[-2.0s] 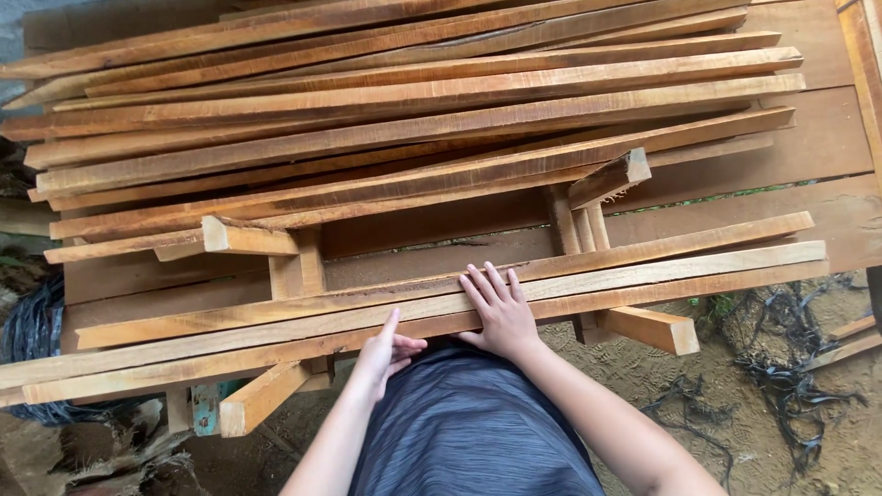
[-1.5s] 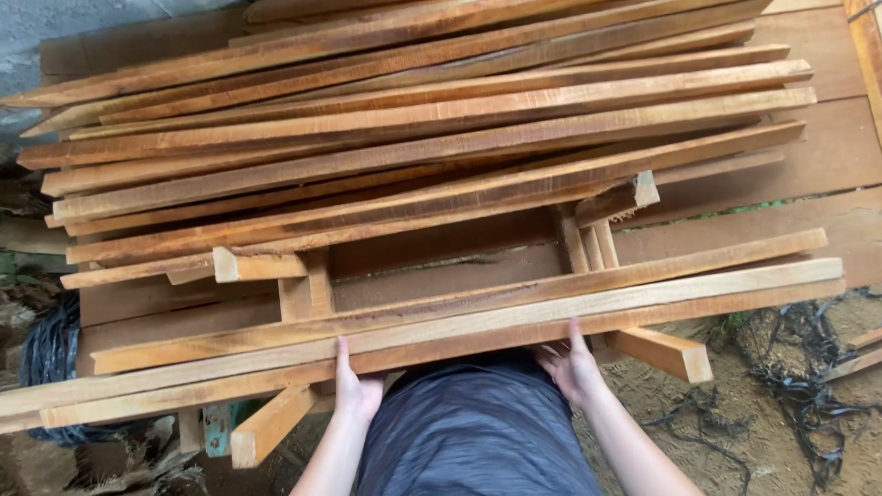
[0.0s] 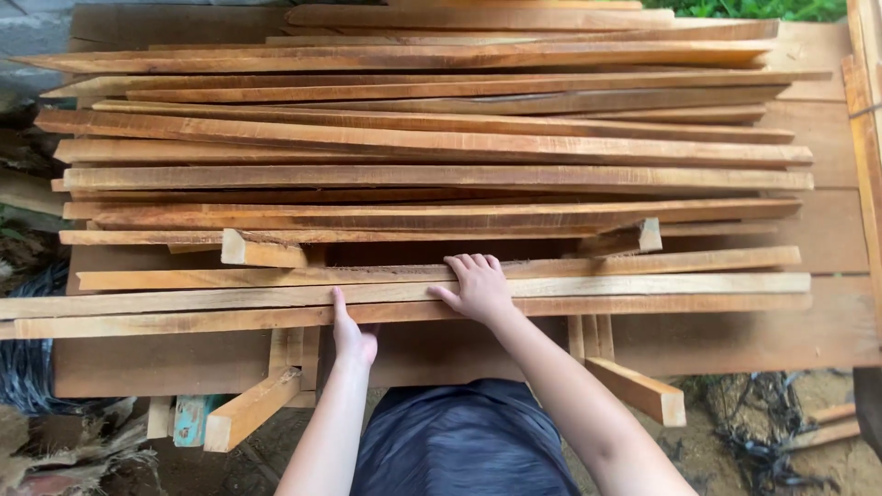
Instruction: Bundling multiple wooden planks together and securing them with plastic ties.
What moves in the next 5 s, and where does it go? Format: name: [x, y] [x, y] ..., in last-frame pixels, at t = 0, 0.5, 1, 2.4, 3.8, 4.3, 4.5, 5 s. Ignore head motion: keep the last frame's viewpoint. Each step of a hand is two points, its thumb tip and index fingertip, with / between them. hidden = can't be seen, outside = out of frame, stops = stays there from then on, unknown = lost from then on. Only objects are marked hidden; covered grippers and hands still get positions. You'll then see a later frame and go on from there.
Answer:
bundle of long wooden planks: [434, 292] [346, 295] [262, 299] [244, 284] [437, 288] [410, 289] [385, 295] [383, 291]
left hand: [334, 280]/[344, 296] [283, 428]/[293, 415] [118, 334]/[186, 319] [126, 309]/[135, 304] [497, 317]/[503, 250] [384, 285]/[396, 299] [384, 292]/[386, 301] [373, 290]/[374, 303]
right hand: [435, 288]/[447, 260] [279, 323]/[272, 308] [129, 276]/[205, 273] [185, 319]/[182, 299] [566, 278]/[534, 293] [405, 297]/[426, 267] [402, 304]/[418, 284] [389, 299]/[404, 282]

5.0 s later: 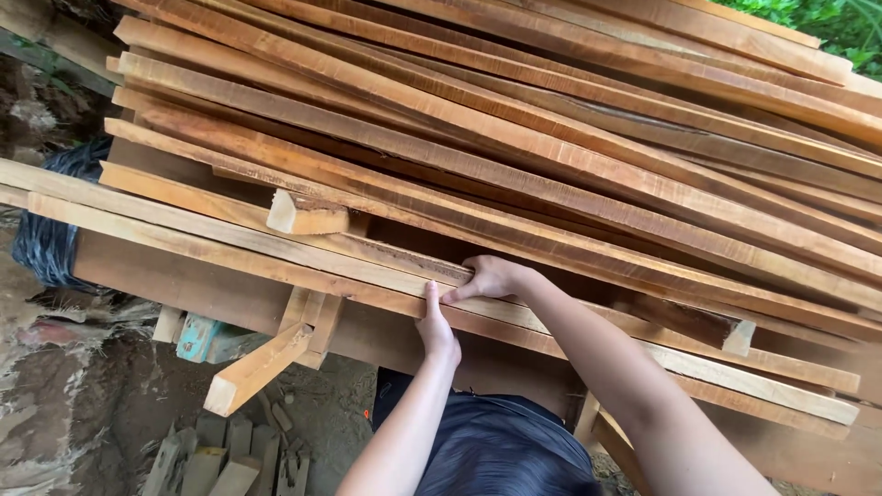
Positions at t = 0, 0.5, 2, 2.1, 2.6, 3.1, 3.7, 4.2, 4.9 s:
bundle of long wooden planks: [448, 296] [474, 301] [467, 309] [467, 312] [451, 310] [406, 301] [388, 275] stops
left hand: [433, 284]/[424, 293] [484, 345]/[478, 285] [356, 296]/[362, 260] [332, 299]/[340, 245] [326, 299]/[333, 246] [300, 281]/[293, 242] [131, 258]/[122, 232] [68, 253]/[71, 242] [109, 253]/[92, 247]
right hand: [449, 302]/[464, 283] [492, 354]/[520, 292] [401, 326]/[423, 281] [384, 323]/[406, 275] [378, 322]/[398, 272] [314, 304]/[331, 270] [158, 236]/[184, 211] [160, 232]/[166, 226] [127, 272]/[129, 273]

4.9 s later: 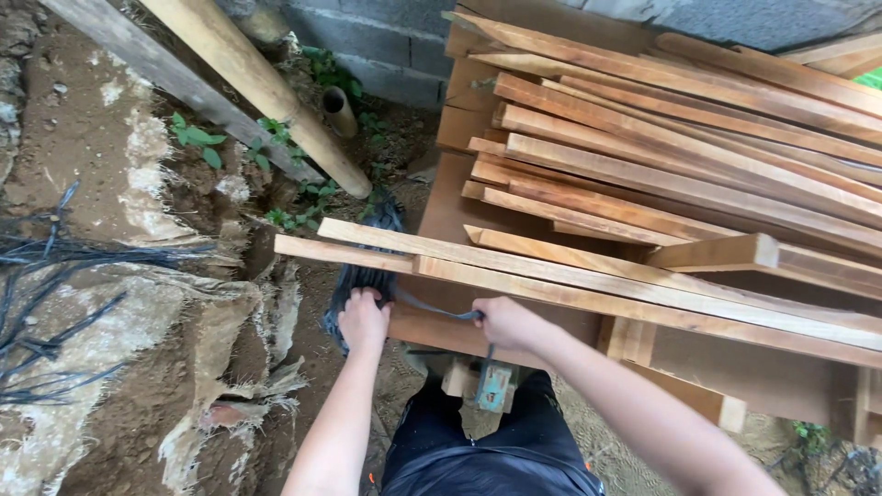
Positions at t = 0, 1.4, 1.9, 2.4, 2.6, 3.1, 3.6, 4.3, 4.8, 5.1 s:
black plastic tie strip: [438, 311] [617, 290] [606, 300] [598, 303] [577, 292] [600, 274] [590, 268] [598, 268] [593, 261] [588, 252]
left hand: [392, 308]/[377, 303] [515, 294]/[529, 283] [524, 301]/[531, 295] [563, 322]/[549, 324] [573, 329]/[565, 320] [603, 312]/[610, 322] [620, 269]/[627, 276] [607, 269]/[604, 280] [605, 262]/[597, 260] [599, 260]/[588, 254]
right hand: [484, 322]/[478, 323] [548, 241]/[551, 252] [552, 239]/[554, 251] [625, 284]/[609, 270] [613, 271]/[609, 267] [608, 246]/[602, 249] [596, 263]/[592, 261] [604, 255]/[601, 272] [602, 246]/[596, 259] [601, 246]/[598, 259]

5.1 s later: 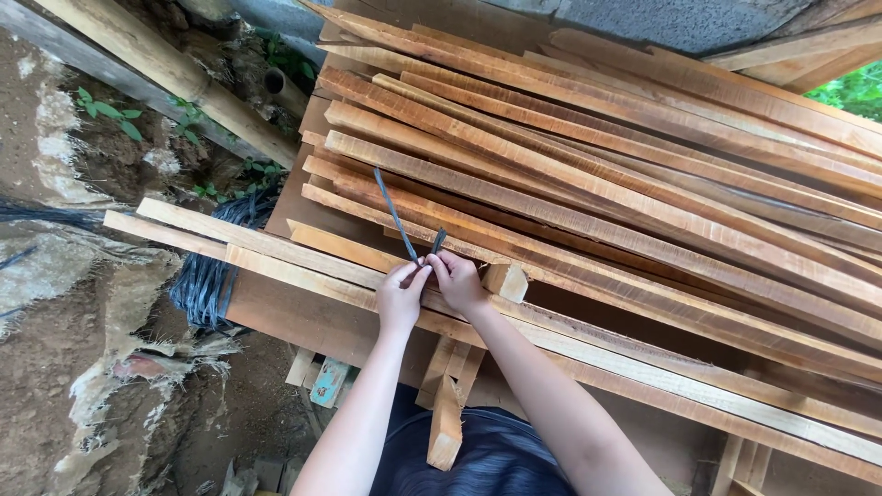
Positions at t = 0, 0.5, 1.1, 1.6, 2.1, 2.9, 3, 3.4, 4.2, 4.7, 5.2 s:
black plastic tie strip: [419, 260] [420, 265] [411, 262] [413, 263] [417, 268] [407, 265] [415, 275] [414, 282] [411, 270] [428, 287] [436, 293]
left hand: [431, 270]/[424, 262] [426, 273]/[423, 270] [425, 266]/[422, 269] [426, 266]/[423, 271] [426, 265]/[425, 267] [413, 272]/[422, 290] [418, 280]/[423, 300] [417, 296]/[422, 311] [413, 274]/[427, 287] [430, 313]/[442, 322] [437, 313]/[438, 327]
right hand: [429, 256]/[427, 269] [427, 258]/[440, 253] [432, 270]/[427, 269] [429, 274]/[431, 277] [438, 275]/[435, 260] [441, 243]/[434, 263] [441, 244]/[441, 259] [435, 248]/[447, 264] [434, 251]/[432, 268] stops

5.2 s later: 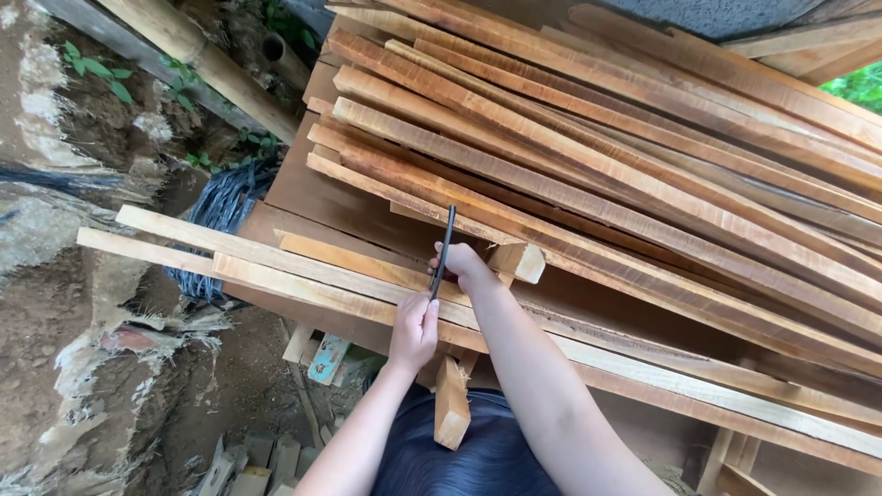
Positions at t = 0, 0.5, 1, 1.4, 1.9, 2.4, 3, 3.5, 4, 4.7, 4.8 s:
black plastic tie strip: [437, 280] [416, 315] [417, 305] [418, 299] [415, 275] [438, 293] [439, 287] [428, 286] [421, 285] [426, 279] [424, 287]
left hand: [438, 301]/[438, 315] [403, 334]/[416, 265] [416, 338]/[421, 271] [416, 299]/[420, 278] [414, 265]/[425, 283] [443, 292]/[439, 302] [440, 291]/[436, 301] [437, 289]/[436, 279] [422, 283]/[427, 271] [437, 294]/[435, 306] [438, 292]/[434, 307]
right hand: [437, 242]/[437, 258] [434, 239]/[432, 256] [434, 241]/[429, 258] [439, 238]/[436, 255] [437, 231]/[438, 247] [429, 240]/[426, 253] [439, 266]/[457, 259] [430, 258]/[429, 269] [431, 253]/[430, 265] [431, 248]/[424, 259] [428, 252]/[421, 264]

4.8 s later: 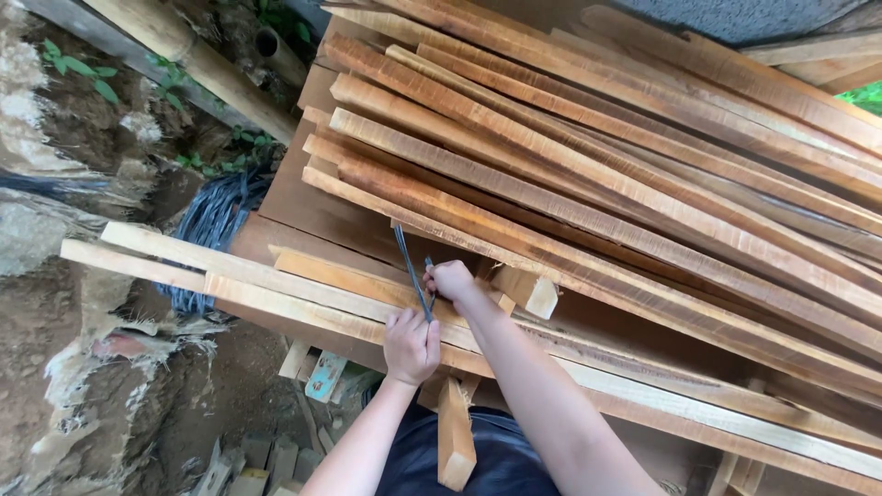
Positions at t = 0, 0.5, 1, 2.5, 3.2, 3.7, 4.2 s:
black plastic tie strip: [426, 306] [425, 314] [417, 290] [429, 279] [427, 280] [431, 289] [433, 288]
left hand: [441, 317]/[436, 330] [434, 308]/[431, 330] [423, 296]/[432, 323] [423, 290]/[421, 285] [430, 280]/[426, 280] [433, 280]/[431, 282] [429, 260]/[425, 264]
right hand: [430, 266]/[423, 278] [427, 272]/[422, 284] [424, 267]/[427, 277] [430, 261]/[429, 270] [437, 285]/[429, 277] [434, 293]/[436, 291] [441, 297]/[451, 306]

